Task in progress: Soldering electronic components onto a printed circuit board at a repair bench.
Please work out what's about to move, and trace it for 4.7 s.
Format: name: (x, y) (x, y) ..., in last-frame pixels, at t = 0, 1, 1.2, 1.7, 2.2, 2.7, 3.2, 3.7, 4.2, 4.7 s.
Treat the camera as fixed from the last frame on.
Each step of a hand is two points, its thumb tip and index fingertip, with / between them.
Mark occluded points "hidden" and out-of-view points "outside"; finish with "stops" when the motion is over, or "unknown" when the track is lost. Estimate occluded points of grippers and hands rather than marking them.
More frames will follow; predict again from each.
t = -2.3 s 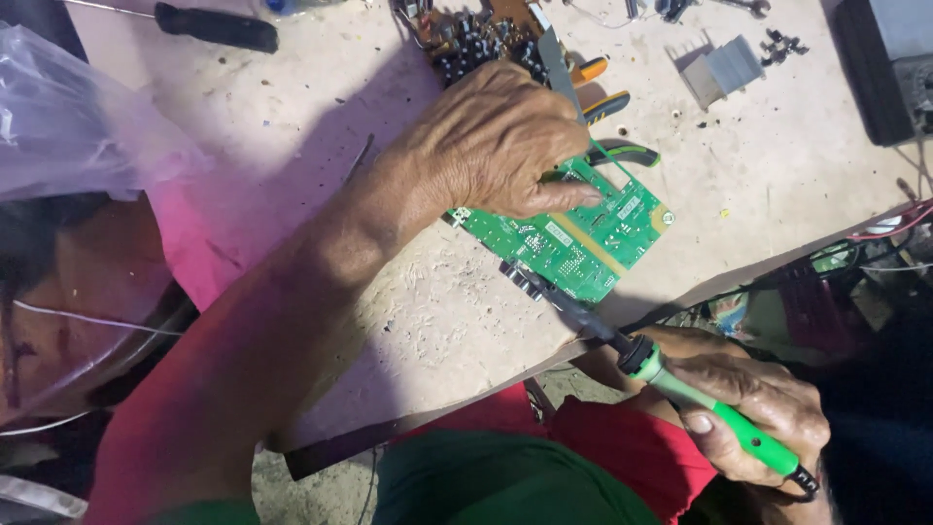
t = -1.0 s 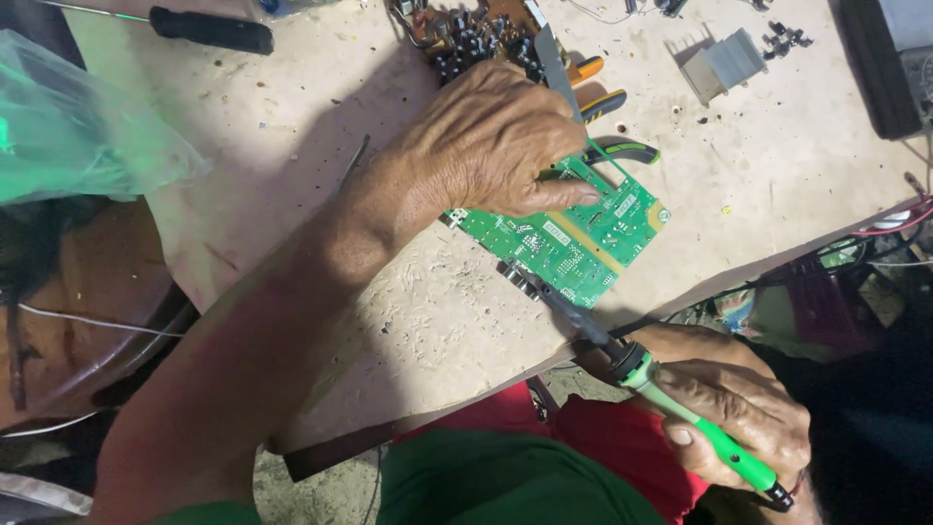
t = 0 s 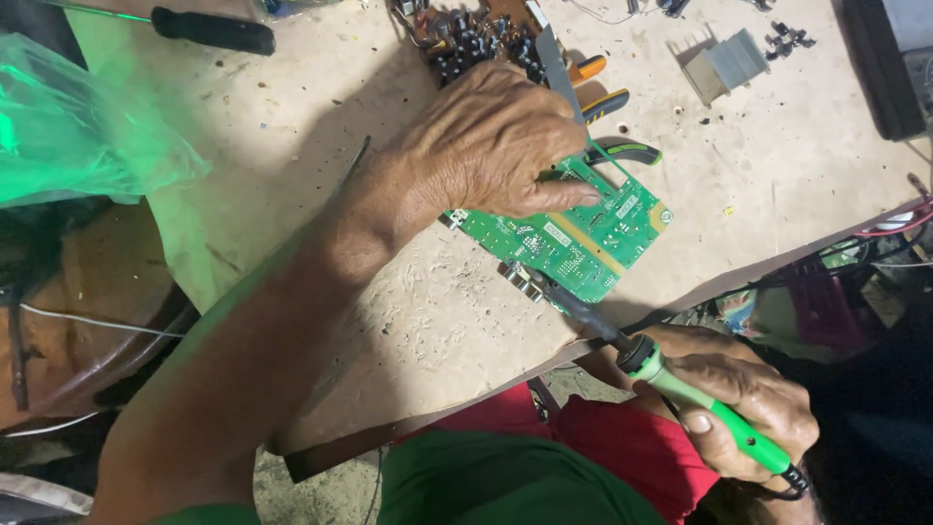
green-handled soldering iron: (653, 369) (662, 387) (661, 388) (653, 387) (658, 390) (659, 393) (658, 389) (661, 390) stops
right hand: (692, 416)/(664, 366) (706, 432)/(691, 395) (704, 432)/(691, 394) (682, 417)/(643, 392) (690, 423)/(655, 394) (700, 439)/(687, 397) (702, 440)/(690, 399) (707, 434)/(693, 393) (705, 432)/(696, 391) (712, 425)/(694, 389)

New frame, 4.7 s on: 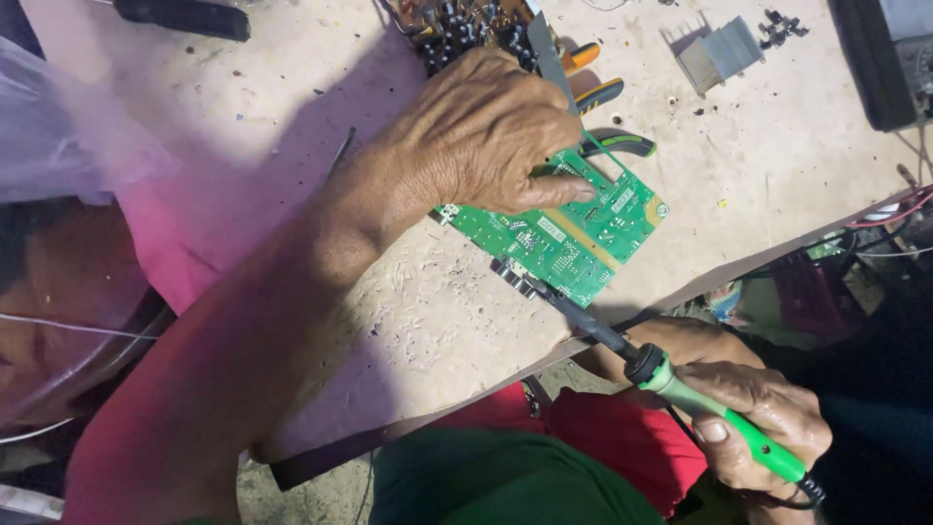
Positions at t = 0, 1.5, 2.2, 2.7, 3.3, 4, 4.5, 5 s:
green circuit board: (528, 217) (532, 221) (522, 201) (522, 199) (520, 198) (517, 177) (525, 180) (522, 196)
green-handled soldering iron: (660, 378) (671, 368) (678, 355) (677, 355) (679, 357) (725, 371) (760, 364) (764, 373)
left hand: (587, 196)/(536, 147) (591, 189)/(562, 122) (480, 275)/(539, 166) (484, 256)/(535, 177) (487, 261)/(531, 188) (504, 249)/(530, 211) (541, 276)/(539, 259) (530, 288)/(536, 269)
right hand: (708, 418)/(689, 382) (718, 405)/(702, 366) (721, 382)/(690, 345) (728, 388)/(689, 350) (728, 388)/(692, 350) (775, 418)/(753, 362) (814, 423)/(791, 374) (817, 438)/(806, 386)

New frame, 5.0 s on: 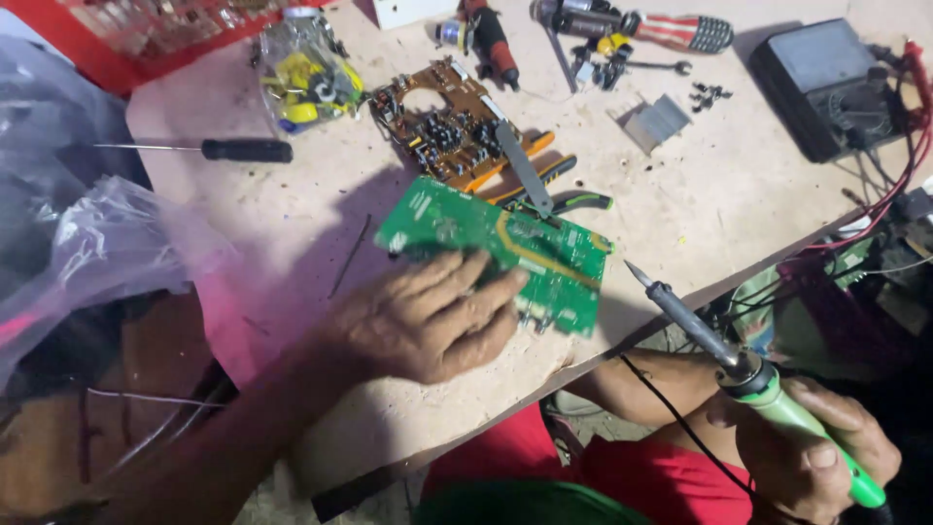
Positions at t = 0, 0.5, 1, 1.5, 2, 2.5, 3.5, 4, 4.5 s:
green circuit board: (494, 248) (475, 255) (475, 255) (475, 255) (475, 255) (480, 253) (524, 234) (534, 319) (535, 349)
green-handled soldering iron: (755, 386) (770, 370) (719, 172) (705, 156) stops
left hand: (507, 319)/(509, 304) (412, 383)/(382, 404) (416, 386)/(398, 346) (427, 387)/(412, 358) (406, 318)/(422, 292) (415, 280)/(452, 253) (519, 249)/(504, 203) (567, 269)/(584, 207) (559, 283)/(574, 221)
right hand: (820, 448)/(807, 398) (776, 400)/(741, 382) (705, 221)/(714, 189) (804, 202)/(713, 164) (593, 300)/(569, 257) (578, 323)/(528, 301) (638, 220)/(604, 215) (683, 255)/(643, 204) (682, 250)/(637, 206)

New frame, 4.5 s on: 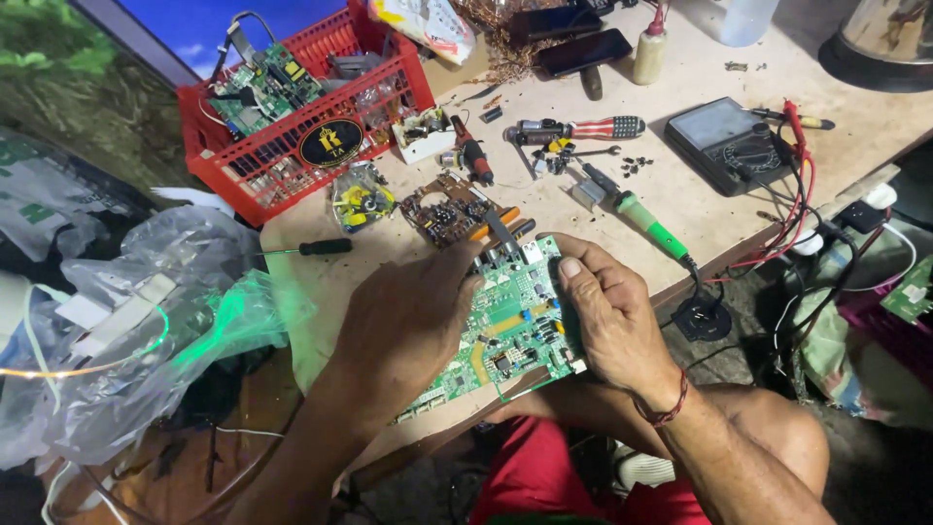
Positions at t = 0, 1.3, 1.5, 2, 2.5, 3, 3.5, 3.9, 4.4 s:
green circuit board: (478, 332) (477, 341) (486, 326) (499, 301) (472, 291) (470, 278) (478, 286) (468, 276) (461, 272)
left hand: (471, 279)/(481, 247) (471, 286)/(473, 267) (490, 301)/(477, 271) (484, 319)/(483, 305) (489, 308)/(489, 310) (498, 376)/(476, 344) (509, 346)/(507, 309) (502, 348)/(500, 319) (465, 339)/(476, 305)
right hand: (566, 261)/(542, 242) (567, 277)/(547, 247) (567, 284)/(546, 248) (539, 293)/(528, 268) (562, 310)/(544, 294) (563, 350)/(551, 308) (552, 340)/(543, 331) (543, 339)/(537, 330) (544, 347)/(540, 294)

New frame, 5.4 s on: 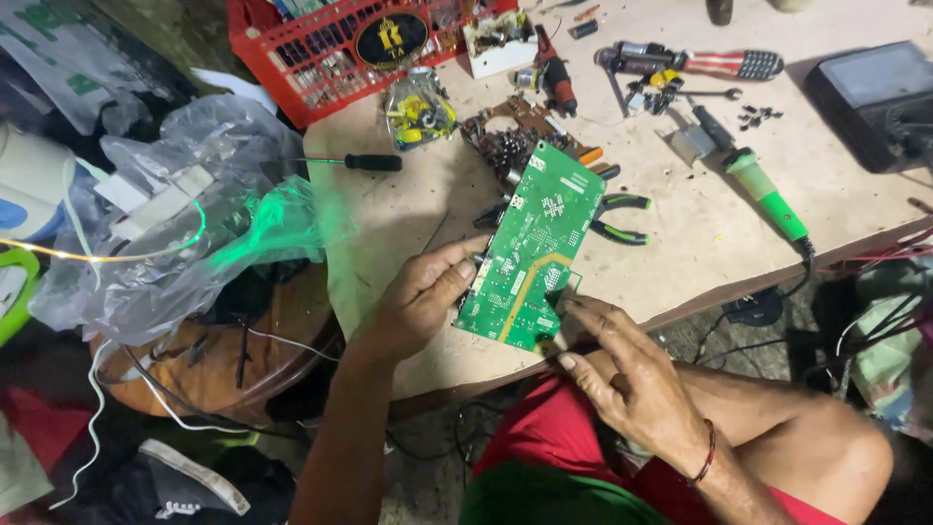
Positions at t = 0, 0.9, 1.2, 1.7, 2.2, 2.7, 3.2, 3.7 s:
green circuit board: (534, 248) (511, 274) (516, 270) (520, 271) (516, 276) stops
green-handled soldering iron: (746, 171) (746, 171) (754, 171) (785, 178) (598, 361) (570, 355) (566, 353) (556, 346)
left hand: (469, 269)/(492, 241) (460, 257)/(486, 257) (468, 254)/(486, 251) (469, 255)/(493, 252) (466, 262)/(489, 252) (456, 282)/(492, 252) stops
right hand: (568, 369)/(571, 309) (732, 311)/(712, 255) (654, 174)/(628, 133) (576, 266)/(568, 220) (640, 445)/(624, 386) (650, 442)/(601, 385) (616, 432)/(590, 377) (613, 425)/(579, 370)

